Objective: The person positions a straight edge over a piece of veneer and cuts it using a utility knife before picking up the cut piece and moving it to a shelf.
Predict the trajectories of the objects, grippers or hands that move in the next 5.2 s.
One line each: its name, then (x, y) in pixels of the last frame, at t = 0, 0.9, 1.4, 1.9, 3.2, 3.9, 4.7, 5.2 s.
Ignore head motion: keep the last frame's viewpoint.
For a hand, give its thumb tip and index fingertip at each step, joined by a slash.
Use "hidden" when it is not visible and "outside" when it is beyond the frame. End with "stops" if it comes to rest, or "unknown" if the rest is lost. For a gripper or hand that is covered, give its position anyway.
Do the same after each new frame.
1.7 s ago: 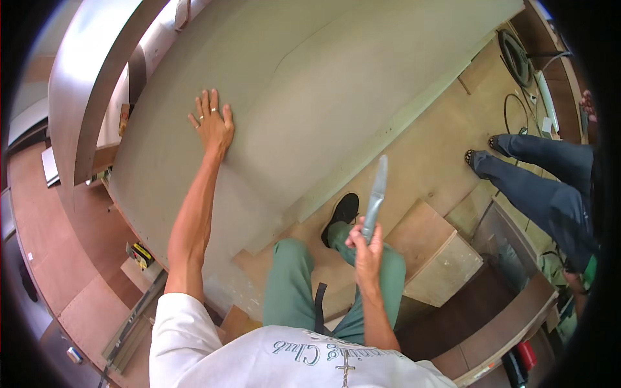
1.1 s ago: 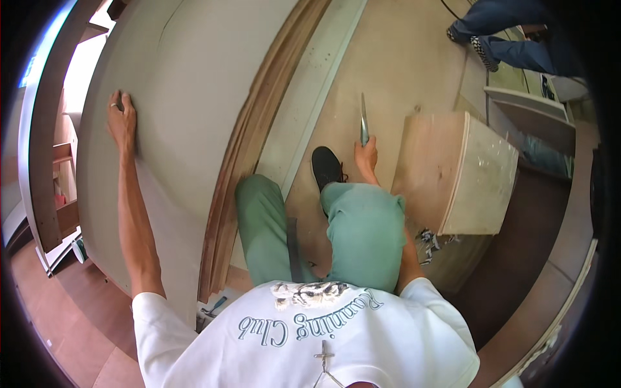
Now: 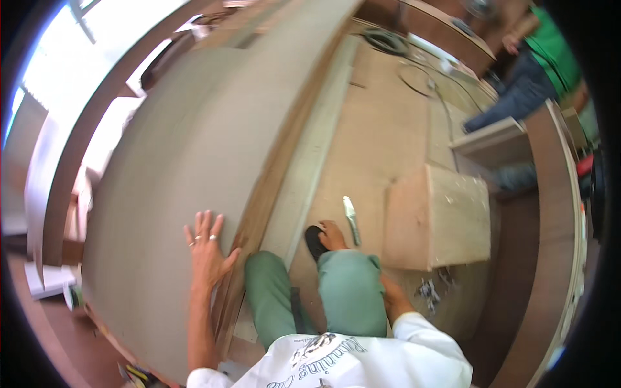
long white straight edge: (325, 150) (325, 150) (307, 179) (299, 172) (337, 168) (375, 159) (476, 197) (358, 226)
left hand: (236, 250)/(220, 218) (227, 247)/(219, 219) (223, 250)/(214, 223) (237, 251)/(225, 223) (229, 246)/(216, 219) (228, 248)/(216, 222) (314, 210)/(304, 181) (266, 191)/(283, 177)
right hand: (321, 234)/(321, 223) (292, 212)/(309, 205) (290, 198)/(289, 201) (311, 200)/(316, 197) (332, 185)/(331, 191) (371, 153)/(368, 160) (490, 223)/(478, 225) (416, 335)/(410, 329)

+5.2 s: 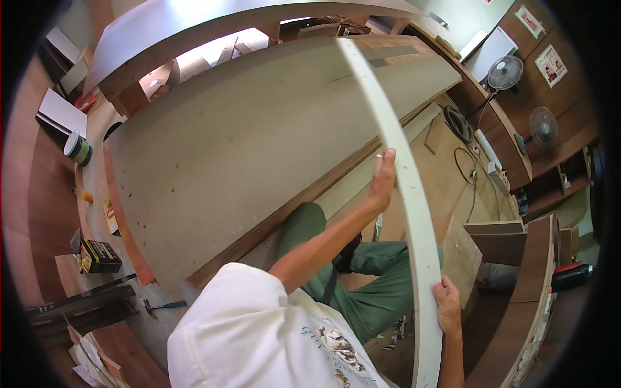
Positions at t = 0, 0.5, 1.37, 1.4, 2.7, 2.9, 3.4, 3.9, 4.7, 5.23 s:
long white straight edge: (415, 209) (344, 162) (328, 155) (327, 155) (315, 140) (336, 151) (379, 135) (411, 168) (447, 294) (472, 238)
large grey veneer sheet: (267, 136) (267, 136) (267, 136) (267, 136) (267, 136) (267, 136) (269, 150) (263, 143) hidden hidden
left hand: (392, 150)/(393, 154) (309, 114)/(299, 113) (289, 108)/(277, 95) (290, 108)/(278, 95) (260, 108)/(252, 94) (259, 146)/(258, 132) (189, 281)/(195, 274) (170, 278)/(175, 266) unknown
right hand: (439, 280)/(433, 280) (372, 235)/(390, 185) (351, 201)/(360, 170) (352, 201)/(361, 170) (347, 193)/(355, 164) (354, 191)/(363, 163) (407, 179)/(410, 150) (424, 229)/(437, 205) (427, 309)/(443, 310) (403, 228)/(405, 217)

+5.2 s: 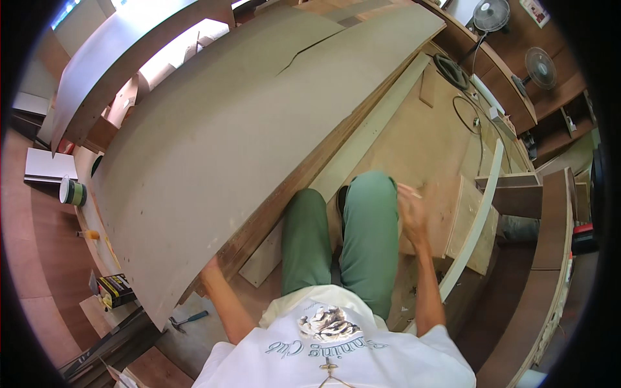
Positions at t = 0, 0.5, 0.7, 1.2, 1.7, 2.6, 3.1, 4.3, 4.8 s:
large grey veneer sheet: hidden hidden (250, 140) (255, 143) (251, 137) (249, 131) (254, 124) (248, 125) (243, 129)

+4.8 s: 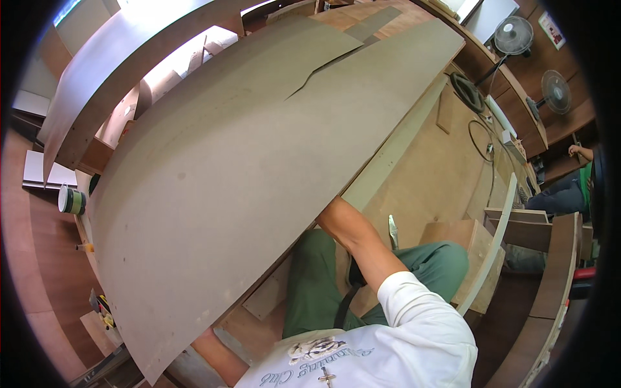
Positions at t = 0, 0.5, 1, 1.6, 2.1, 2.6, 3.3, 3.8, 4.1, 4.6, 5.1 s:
long white straight edge: (493, 252) (493, 252) (493, 252) (493, 252) (493, 252) (463, 283) (463, 285) (432, 216) (354, 172) (315, 175) (308, 167)
large grey veneer sheet: (252, 160) (236, 174) (241, 165) (262, 152) stops
dark square sanding block: hidden (323, 240) (380, 189) (388, 190) stops
left hand: (160, 302)/(169, 288) (156, 298)/(164, 282) (167, 290)/(174, 274) (231, 220)/(229, 204) (225, 201)/(212, 185) (219, 196)/(208, 179) (227, 199)/(212, 181) (231, 197)/(216, 178) (230, 199)/(216, 179) (243, 176)/(227, 157) (281, 134)/(261, 114)
right hand: (285, 196)/(285, 174) (335, 266)/(318, 237) (346, 213)/(350, 199) (245, 147)/(247, 122) (279, 150)/(279, 120) (474, 279)/(487, 285) (438, 335)/(445, 330) (427, 289)/(443, 273) (365, 208)/(380, 186) (315, 195)/(331, 170) (313, 188)/(328, 164)

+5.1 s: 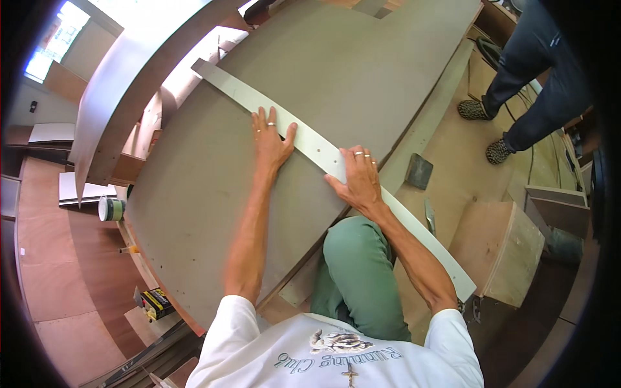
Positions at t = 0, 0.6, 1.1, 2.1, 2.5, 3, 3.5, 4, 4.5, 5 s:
metal utility knife: (430, 218) (430, 218) (430, 218) (421, 222) (437, 183) (405, 159) (408, 147) (416, 161) (406, 201) (397, 216)
long white straight edge: (325, 155) (333, 154) (330, 150) (339, 171) (308, 140) (310, 141) (310, 141) (310, 141) (314, 142) (305, 143)
large grey veneer sheet: (296, 121) (296, 121) (296, 121) (296, 121) (296, 121) (320, 138) (313, 148) (314, 156) (320, 136) (320, 136)
right hand: (329, 178)/(343, 151) (330, 174)/(342, 147) (328, 174)/(341, 147) (422, 235)/(430, 224) (430, 196)/(434, 193) (393, 150)/(398, 156) (393, 142)/(398, 148) (404, 160)/(406, 164) (405, 210)/(404, 210) (403, 213)/(403, 215)

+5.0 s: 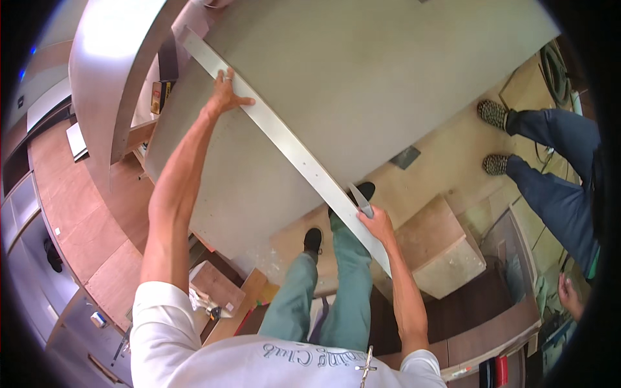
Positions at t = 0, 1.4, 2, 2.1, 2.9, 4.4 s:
metal utility knife: (362, 202) (373, 207) (373, 203) (373, 205) (369, 203) (206, 42)
long white straight edge: (291, 148) (277, 131) (270, 125) (273, 126) (287, 140) (236, 96)
left hand: (253, 105)/(228, 69) (258, 102)/(228, 70) (245, 85)/(218, 56) (246, 85)/(218, 56) (246, 88)/(218, 58) (249, 89)/(223, 51)
right hand: (359, 214)/(362, 210) (364, 213)/(371, 209) (364, 214)/(370, 209) (364, 214)/(370, 209) (362, 213)/(366, 211) (214, 48)/(221, 45)

